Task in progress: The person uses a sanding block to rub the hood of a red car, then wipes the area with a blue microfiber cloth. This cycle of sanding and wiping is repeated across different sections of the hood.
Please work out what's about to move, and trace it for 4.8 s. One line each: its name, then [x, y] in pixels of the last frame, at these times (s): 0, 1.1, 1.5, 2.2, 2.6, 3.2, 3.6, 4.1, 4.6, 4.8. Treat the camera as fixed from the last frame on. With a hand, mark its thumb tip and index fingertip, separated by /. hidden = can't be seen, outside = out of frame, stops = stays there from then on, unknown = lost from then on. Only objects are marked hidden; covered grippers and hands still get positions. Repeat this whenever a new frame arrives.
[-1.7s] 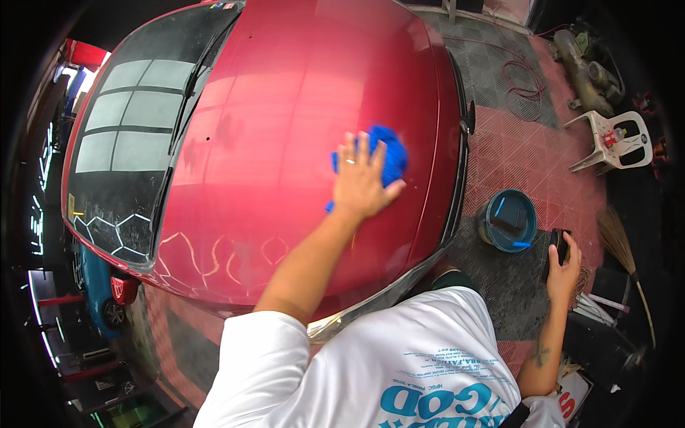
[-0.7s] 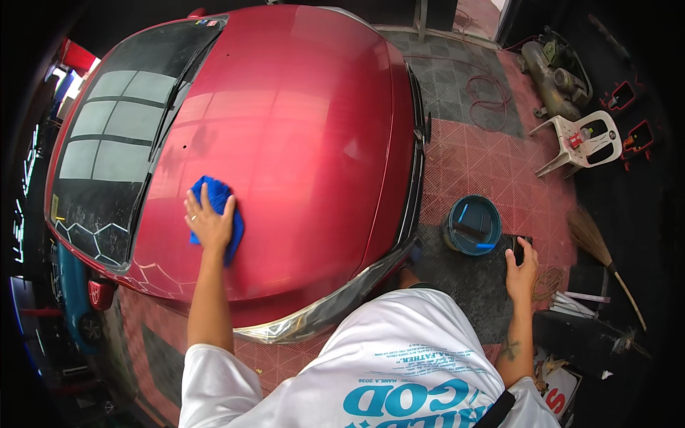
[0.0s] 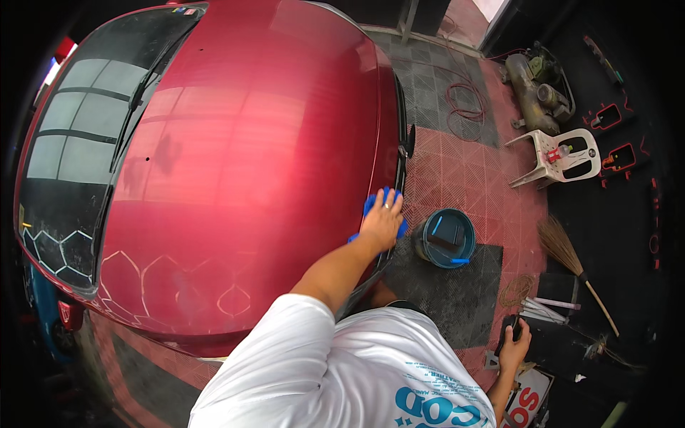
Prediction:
blue microfiber cloth: [383, 217] [173, 264] [175, 252] stops
black sanding block: [511, 330] [489, 316] [489, 292] [479, 283] [470, 282] [467, 267] [465, 294] [456, 282] [457, 294] [457, 272]
left hand: [393, 239]/[397, 213] [190, 253]/[158, 241] [228, 239]/[205, 217] [288, 239]/[269, 206] [306, 209]/[270, 176] [236, 163]/[215, 142] [278, 148]/[257, 119] [305, 147]/[269, 118] [318, 191]/[293, 150] [341, 262]/[332, 223]
right hand: [510, 328]/[521, 319] [485, 313]/[492, 307] [485, 293]/[489, 289] [472, 276]/[477, 273] [463, 276]/[468, 272] [461, 271]/[467, 266] [460, 292]/[466, 287] [451, 279]/[456, 273] [452, 289]/[458, 285] [451, 274]/[457, 269]

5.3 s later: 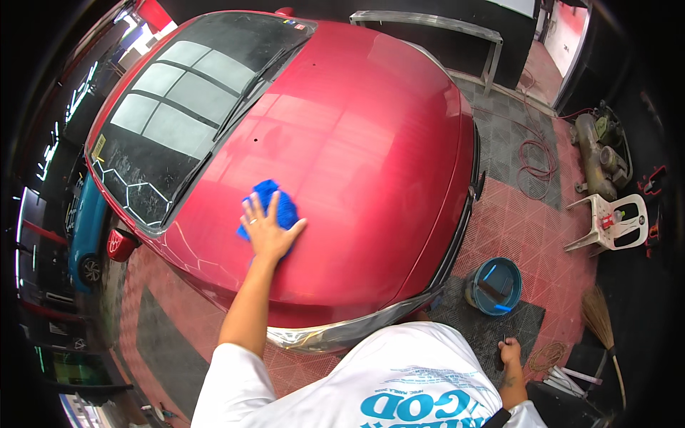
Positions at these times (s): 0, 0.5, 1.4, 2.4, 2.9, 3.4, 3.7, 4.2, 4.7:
blue microfiber cloth: [270, 212] [413, 246] [268, 285] [259, 281] [262, 276] [247, 211] [251, 216] [248, 222] [326, 175]
left hand: [304, 221]/[278, 192] [422, 272]/[434, 246] [283, 269]/[247, 272] [273, 271]/[243, 272] [276, 264]/[244, 267] [265, 188]/[246, 176] [278, 197]/[254, 185] [261, 199]/[235, 191] [354, 171]/[337, 154]
right hand: [500, 344]/[505, 343] [490, 396]/[493, 395] [556, 312]/[555, 310] [542, 253]/[543, 252] [534, 227]/[533, 226] [531, 219]/[530, 218] stops

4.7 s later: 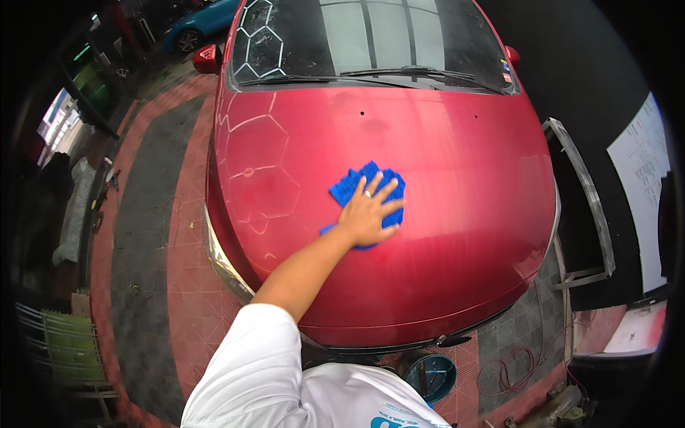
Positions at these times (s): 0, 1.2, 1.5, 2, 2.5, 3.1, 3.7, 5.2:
blue microfiber cloth: [369, 201] [251, 110] [260, 108] [274, 114] [285, 120] stops
black sanding block: hidden [342, 142] [341, 144] [332, 148] [337, 138] [324, 144] [335, 152] [341, 136]
left hand: [391, 225]/[398, 198] [268, 98]/[261, 88] [277, 107]/[275, 95] [289, 125]/[291, 112] [296, 134]/[299, 122] stops
right hand: [451, 401]/[451, 400] [335, 155]/[342, 137] [335, 157]/[340, 138] [327, 157]/[331, 137] [330, 156]/[333, 138] [320, 152]/[323, 133] [331, 158]/[336, 141] [334, 153]/[338, 136]

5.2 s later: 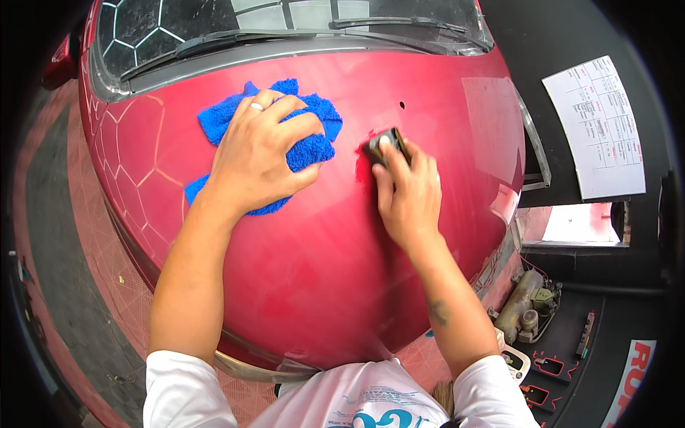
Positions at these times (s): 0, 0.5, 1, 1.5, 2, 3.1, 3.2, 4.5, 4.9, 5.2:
black sanding block: [386, 151] [378, 168] [378, 171] [375, 154] [374, 181] [387, 150] [383, 155] [376, 160] [358, 188] [354, 193]
right hand: [378, 180]/[382, 151] [374, 193]/[375, 162] [370, 191]/[373, 160] [371, 190]/[373, 159] [370, 193]/[370, 161] [371, 182]/[381, 154] [371, 183]/[380, 154] [369, 184]/[375, 153] [358, 203]/[366, 166] [352, 209]/[363, 173]

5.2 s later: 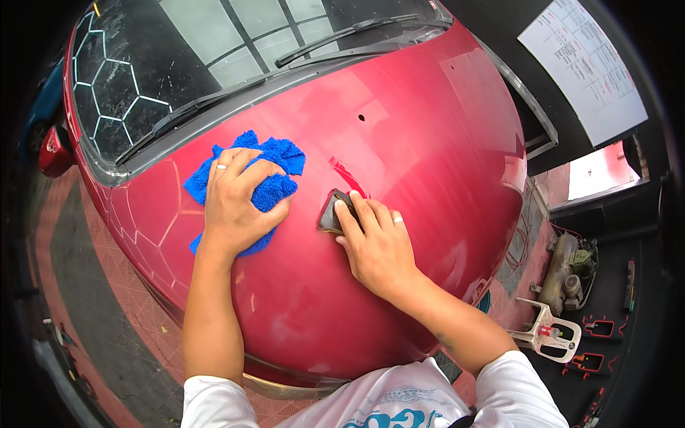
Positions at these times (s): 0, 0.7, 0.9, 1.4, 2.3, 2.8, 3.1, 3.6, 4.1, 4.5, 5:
blue microfiber cloth: [244, 185] [247, 185] [247, 184] [247, 186] [248, 185] [238, 182] [238, 183] [223, 180] [362, 185] [374, 298] [353, 327]
black sanding block: [338, 213] [340, 182] [342, 204] [342, 185] [358, 163] [355, 171] [352, 182] [413, 225] [494, 264] [505, 279] [499, 272]
left hand: [279, 195]/[273, 176] [281, 194]/[274, 173] [282, 194]/[276, 172] [285, 192]/[278, 169] [281, 193]/[276, 171] [257, 185]/[259, 161] [258, 185]/[260, 162] [253, 168]/[228, 124] [411, 214]/[411, 166] [392, 334]/[412, 310] [336, 202]/[326, 158]
right hand: [341, 228]/[340, 193] [343, 211]/[347, 174] [344, 217]/[344, 183] [345, 214]/[348, 178] [361, 184]/[366, 152] [349, 193]/[350, 164] [349, 205]/[345, 176] [404, 242]/[409, 210] [491, 277]/[499, 253] [504, 289]/[511, 268] [497, 284]/[503, 262]

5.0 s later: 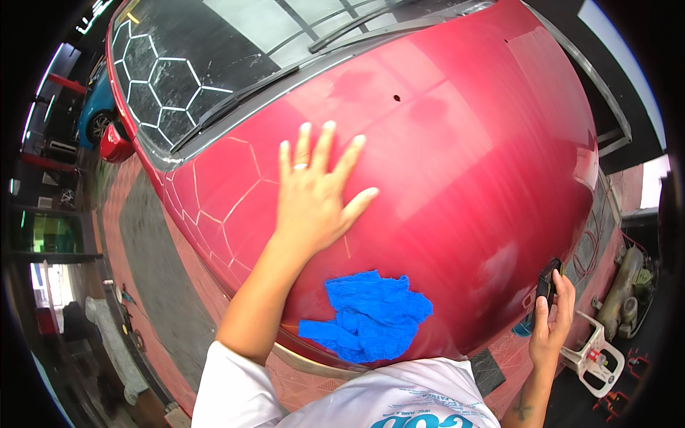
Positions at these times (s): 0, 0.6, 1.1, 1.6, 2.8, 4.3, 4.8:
blue microfiber cloth: [371, 317] [371, 317] [380, 319] [304, 275] [437, 372] [520, 371] [552, 383]
black sanding block: [548, 284] [547, 284] [554, 332] [545, 385] [482, 412] [575, 359] [586, 366]
left hand: [369, 187]/[359, 142] [368, 208]/[365, 170] [406, 339]/[408, 295] [326, 260]/[292, 225] [424, 365]/[446, 355] [493, 282]/[510, 270] [579, 376]/[603, 348]
right hand: [544, 298]/[555, 273] [540, 298]/[555, 271] [548, 335]/[566, 317] [543, 385]/[556, 376] [483, 409]/[486, 407] [590, 351]/[582, 342] [602, 355]/[592, 346]

